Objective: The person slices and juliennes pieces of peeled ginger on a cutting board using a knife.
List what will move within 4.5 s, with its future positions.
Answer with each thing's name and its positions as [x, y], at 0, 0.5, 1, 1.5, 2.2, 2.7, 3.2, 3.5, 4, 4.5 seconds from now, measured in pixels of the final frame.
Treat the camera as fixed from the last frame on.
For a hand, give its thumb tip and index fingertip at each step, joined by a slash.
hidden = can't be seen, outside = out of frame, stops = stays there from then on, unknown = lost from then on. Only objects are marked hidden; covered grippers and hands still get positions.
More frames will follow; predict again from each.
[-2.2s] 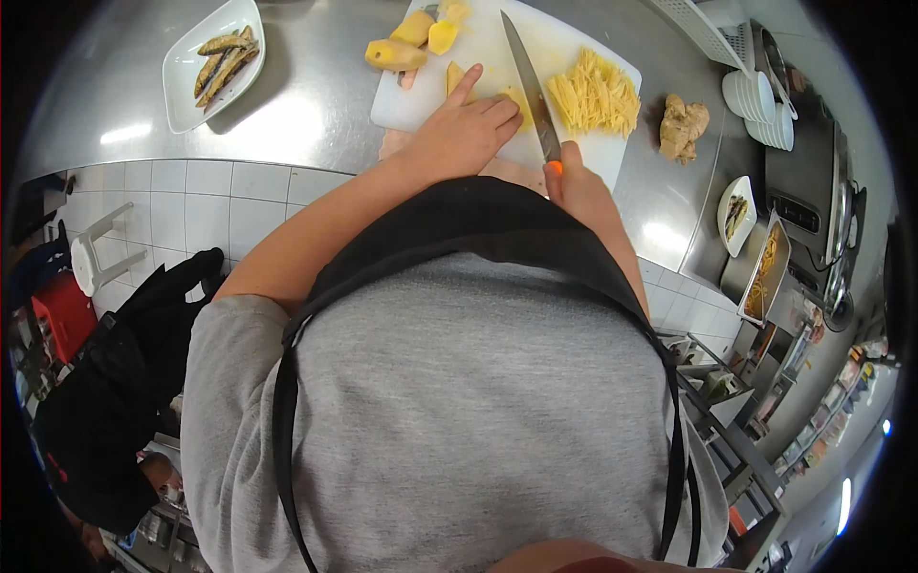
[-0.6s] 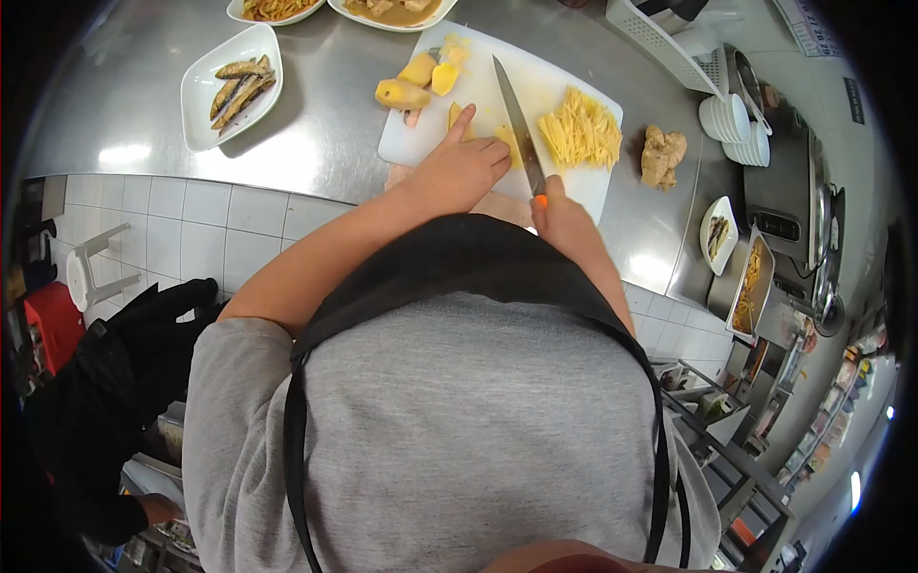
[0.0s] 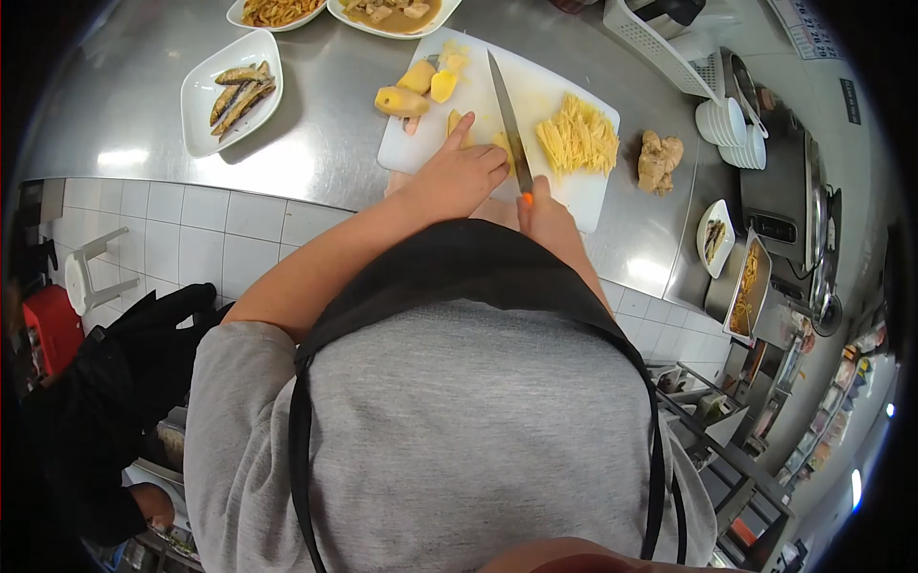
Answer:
bunch of thin-cut ginger: [502, 149] [502, 148] [501, 150] [498, 149] [501, 151] [504, 152] [510, 156] [515, 158] stops
left hand: [476, 181]/[501, 167] [473, 176]/[500, 167] [472, 174]/[497, 168] [467, 176]/[497, 167] [473, 175]/[496, 167] [471, 174]/[498, 167] [467, 173]/[495, 170] [469, 170]/[497, 167] [461, 169]/[494, 168] [457, 172]/[495, 168]

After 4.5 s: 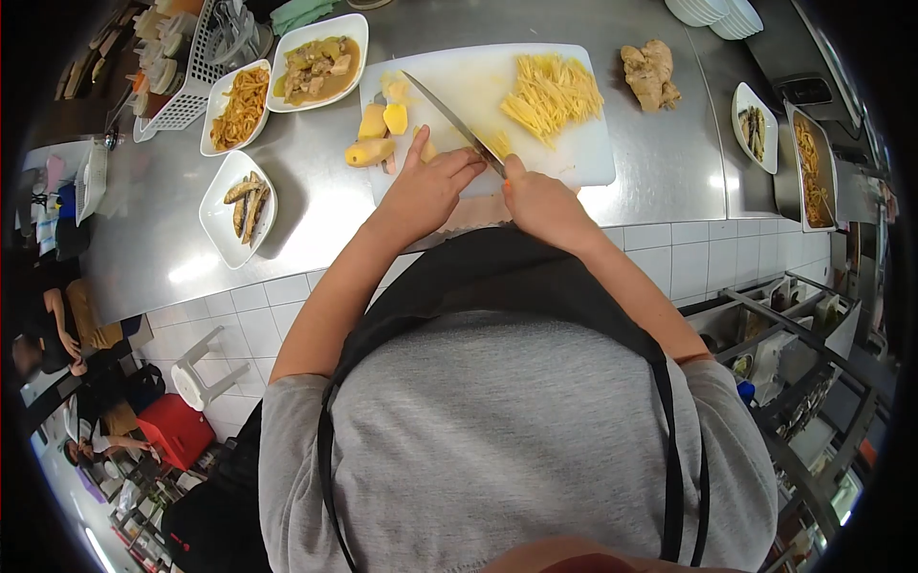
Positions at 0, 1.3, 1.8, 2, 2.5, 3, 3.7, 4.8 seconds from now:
orange-handled kitchen knife: [478, 146] [479, 146] [477, 145] [473, 140] [524, 115] [555, 98] [534, 158] [544, 134]
bunch of thin-cut ginger: [495, 146] [493, 146] [491, 147] [490, 144] [521, 128] stops
left hand: [445, 187]/[479, 166] [443, 185]/[478, 166] [445, 188]/[479, 166] [450, 186]/[480, 166] [476, 162]/[505, 143] [525, 101]/[542, 95] [387, 71]/[404, 49] [463, 131]/[454, 124]
right hand: [508, 186]/[518, 178] [510, 189]/[518, 180] [508, 188]/[515, 180] [506, 184]/[512, 177] [551, 157]/[560, 149] [585, 155]/[588, 130] [572, 203]/[572, 181] [587, 192]/[585, 175]

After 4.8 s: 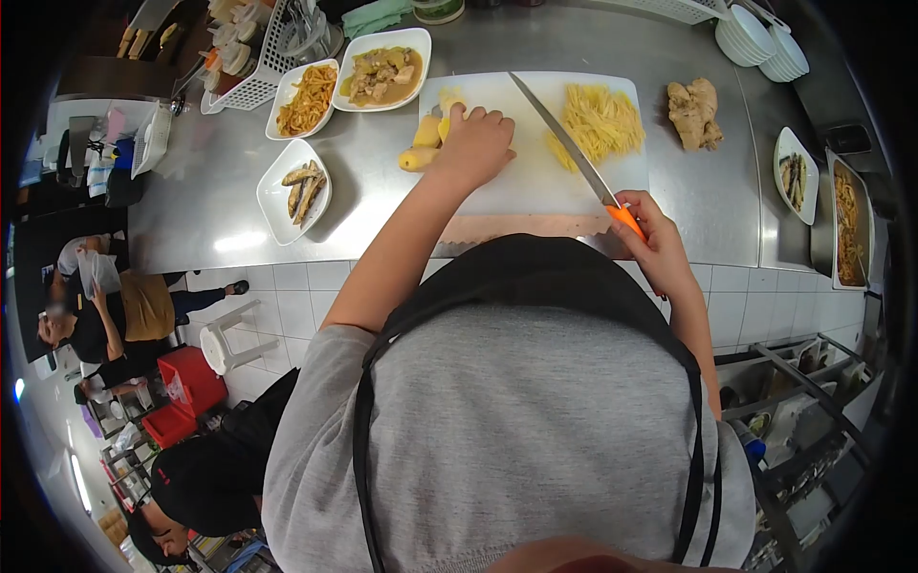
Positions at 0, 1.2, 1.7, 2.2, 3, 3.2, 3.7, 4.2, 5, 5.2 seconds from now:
orange-handled kitchen knife: [581, 162] [567, 178] [557, 161] [550, 175] [550, 174] [557, 171] [547, 175] [548, 178] [559, 156] [543, 152]
peeled ginger piece: [485, 149] [496, 170] [511, 172] [502, 168] [508, 160] [524, 166] stops
left hand: [509, 151]/[502, 144] [508, 179]/[492, 150] [520, 166]/[504, 156] [499, 187]/[502, 146] [516, 172]/[501, 149] [529, 179]/[520, 151] [525, 170]/[513, 156] [521, 174]/[506, 159] [530, 174]/[518, 159] [530, 164]/[521, 155]
right hand: [615, 222]/[616, 206] [596, 225]/[601, 209] [586, 219]/[585, 186] [580, 226]/[579, 193] [580, 211]/[574, 189] [588, 205]/[579, 193] [584, 228]/[577, 196] [590, 245]/[583, 198] [591, 214]/[588, 180] [574, 206]/[571, 174]

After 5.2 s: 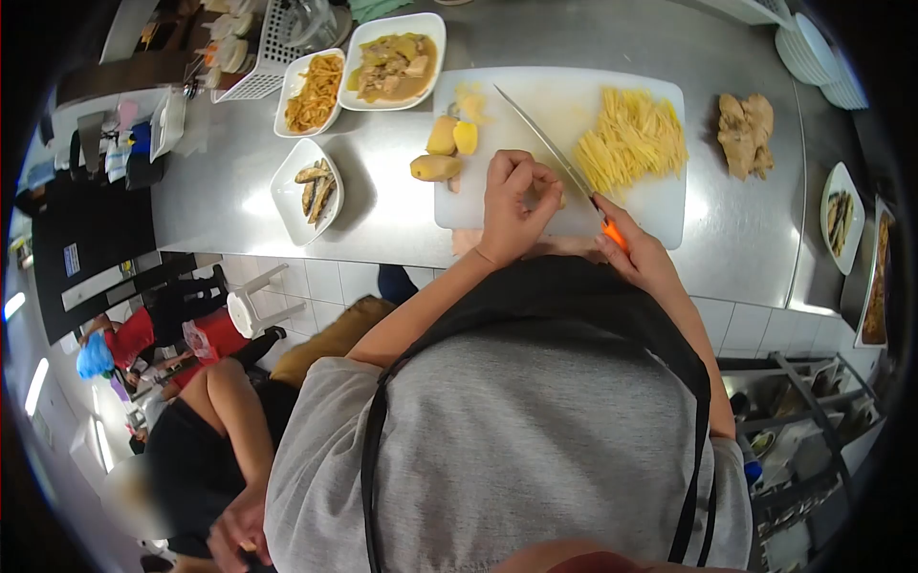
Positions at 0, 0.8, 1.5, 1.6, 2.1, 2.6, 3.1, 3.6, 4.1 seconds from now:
orange-handled kitchen knife: [569, 172] [557, 140] [564, 153] [565, 153] [564, 148] [581, 160] [568, 201] [571, 218] [573, 219]
peeled ginger piece: [546, 191] [542, 190] [550, 191] [550, 191] [544, 188] [547, 186] [547, 188] [532, 178] [536, 175]
left hand: [553, 186]/[544, 176] [551, 208]/[539, 170] [557, 206]/[547, 171] [557, 205]/[548, 170] [556, 204]/[546, 169] [549, 195]/[536, 163] stops
right hand: [597, 239]/[599, 199] [579, 211]/[581, 179] [576, 206]/[580, 162] [578, 212]/[580, 169] [558, 195]/[575, 148] [603, 227]/[593, 176] [597, 275]/[595, 232] [596, 291]/[594, 244] [602, 293]/[600, 245]

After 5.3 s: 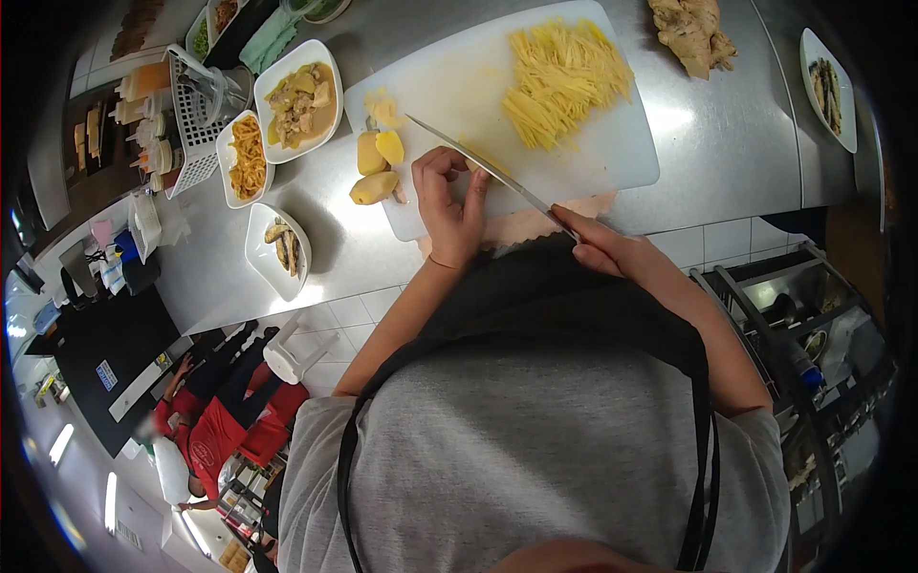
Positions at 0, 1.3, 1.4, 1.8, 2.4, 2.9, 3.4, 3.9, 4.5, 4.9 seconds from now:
orange-handled kitchen knife: [518, 188] [528, 198] [527, 198] [529, 198] [531, 200] [517, 184] [502, 181] [498, 177] [507, 181] [508, 182]
right hand: [571, 249]/[553, 214] [586, 268]/[568, 216] [588, 272]/[569, 212] [586, 276]/[570, 215] [589, 272]/[577, 217] [575, 250]/[561, 205] [560, 246]/[545, 201] [556, 238]/[540, 198] [563, 244]/[552, 205] [564, 248]/[553, 209]

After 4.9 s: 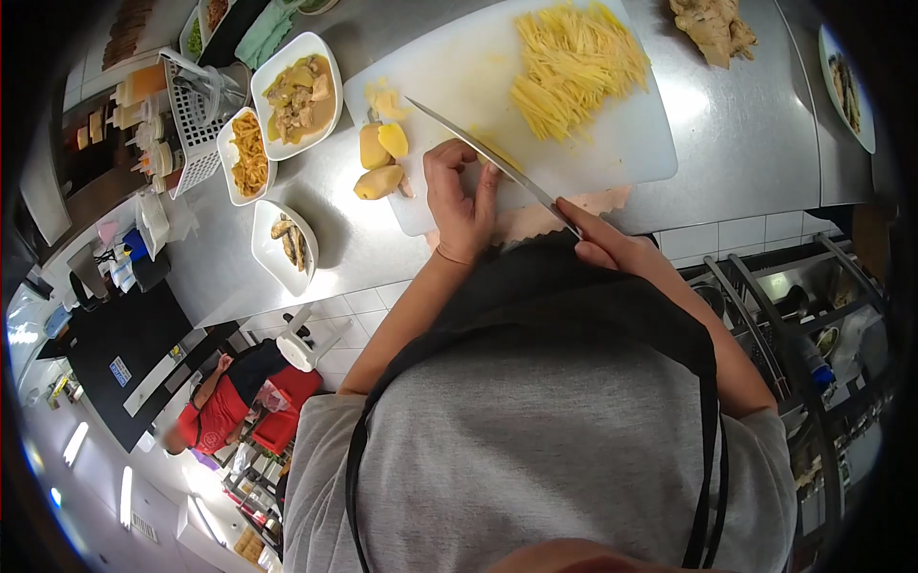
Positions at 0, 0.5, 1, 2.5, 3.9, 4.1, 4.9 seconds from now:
orange-handled kitchen knife: [518, 178] [529, 183] [533, 183] [541, 199] [533, 190] [526, 183] [532, 192]
right hand: [576, 249]/[566, 206] [582, 248]/[570, 212] [585, 243]/[571, 210] [601, 283]/[587, 220] [588, 258]/[577, 214] [582, 250]/[571, 214] [596, 278]/[582, 222]

